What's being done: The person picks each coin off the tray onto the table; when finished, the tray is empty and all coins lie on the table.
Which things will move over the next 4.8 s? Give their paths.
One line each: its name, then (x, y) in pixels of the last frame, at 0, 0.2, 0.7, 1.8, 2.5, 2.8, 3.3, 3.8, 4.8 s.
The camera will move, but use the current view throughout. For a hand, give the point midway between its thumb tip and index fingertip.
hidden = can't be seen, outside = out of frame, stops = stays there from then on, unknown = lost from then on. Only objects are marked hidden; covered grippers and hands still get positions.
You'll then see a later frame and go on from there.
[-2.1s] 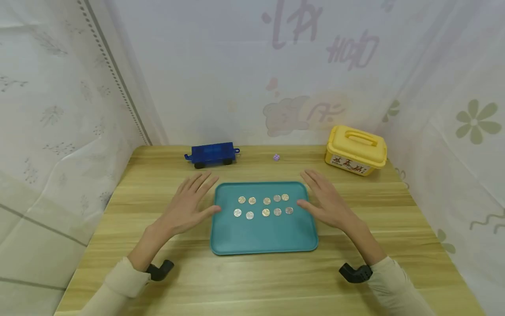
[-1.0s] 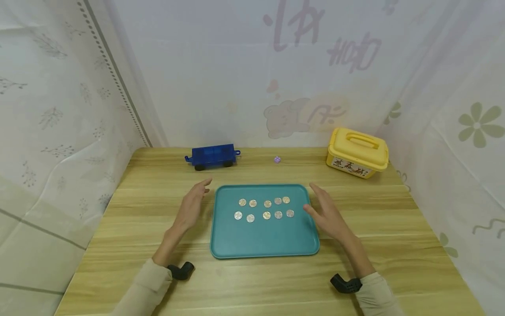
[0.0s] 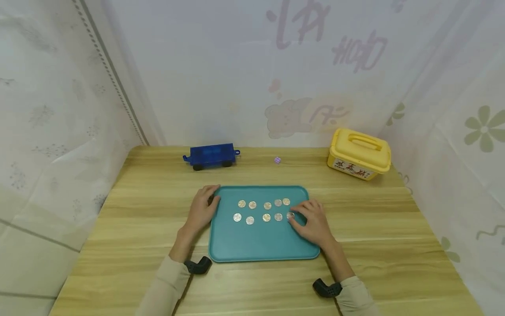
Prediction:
silver coin: (290, 216) (290, 216) (291, 214) (306, 202) (322, 191) (322, 192) (322, 192) (322, 192) hidden
right hand: (285, 217) (285, 218) (285, 217) (299, 204) (318, 190) (316, 192) (317, 191) (316, 192) (321, 190)

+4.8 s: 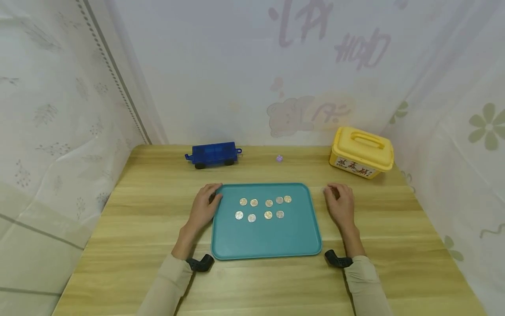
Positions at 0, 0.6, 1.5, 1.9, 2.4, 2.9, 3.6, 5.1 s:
gold coin: (287, 199) (287, 199) (287, 199) (288, 199) (288, 199) (288, 199) (295, 192) (333, 190)
right hand: (323, 188) (301, 192) (282, 199) (283, 200) (281, 200) (281, 201) (289, 194) (331, 189)

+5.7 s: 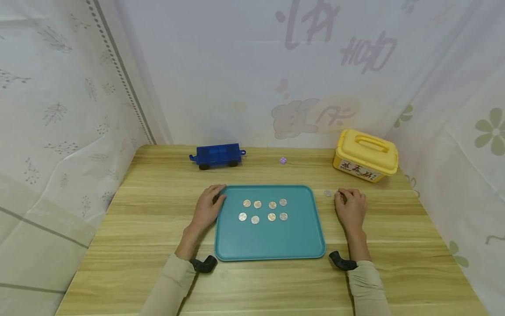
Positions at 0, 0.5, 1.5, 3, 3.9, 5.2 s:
right hand: (335, 192) (335, 192) (327, 193) (277, 218) (274, 218) (281, 214)

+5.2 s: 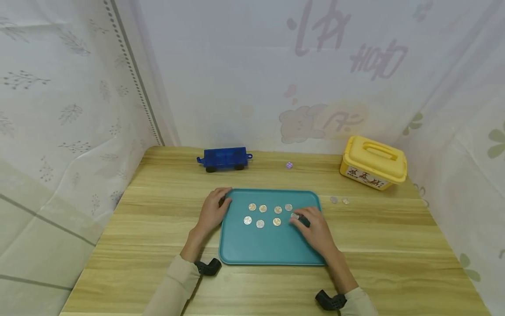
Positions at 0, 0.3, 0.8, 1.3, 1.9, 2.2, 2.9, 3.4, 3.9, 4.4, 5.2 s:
silver coin: (294, 216) (309, 209) (335, 206) (355, 206) (356, 203) stops
right hand: (287, 219) (302, 212) (329, 206) (351, 206) (354, 202) (353, 203) (353, 203) (357, 202) (355, 202) (336, 201) (284, 215)

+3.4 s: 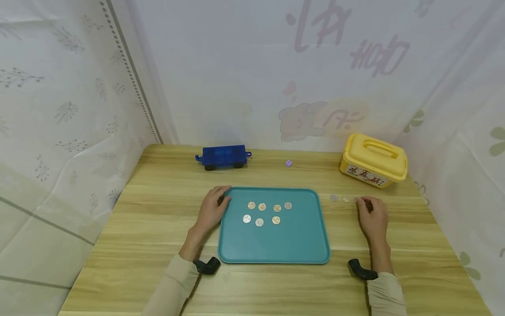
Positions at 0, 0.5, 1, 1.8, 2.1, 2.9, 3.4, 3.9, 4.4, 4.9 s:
gold coin: (276, 220) (276, 220) (276, 220) (276, 220) (276, 220) (276, 221) (276, 222) (274, 222) (274, 218) (307, 207)
right hand: (357, 200) (355, 200) (336, 200) (283, 214) (269, 220) (269, 223) (271, 225) (265, 224) (266, 222) (300, 210)

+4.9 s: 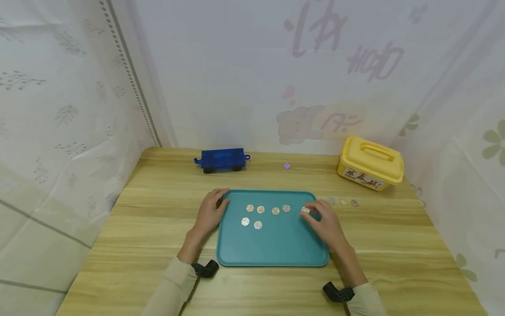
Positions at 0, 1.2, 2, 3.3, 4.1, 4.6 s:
gold coin: (305, 210) (366, 205) stops
right hand: (299, 213) (364, 204) (368, 204) (307, 208) (250, 225) (251, 228)

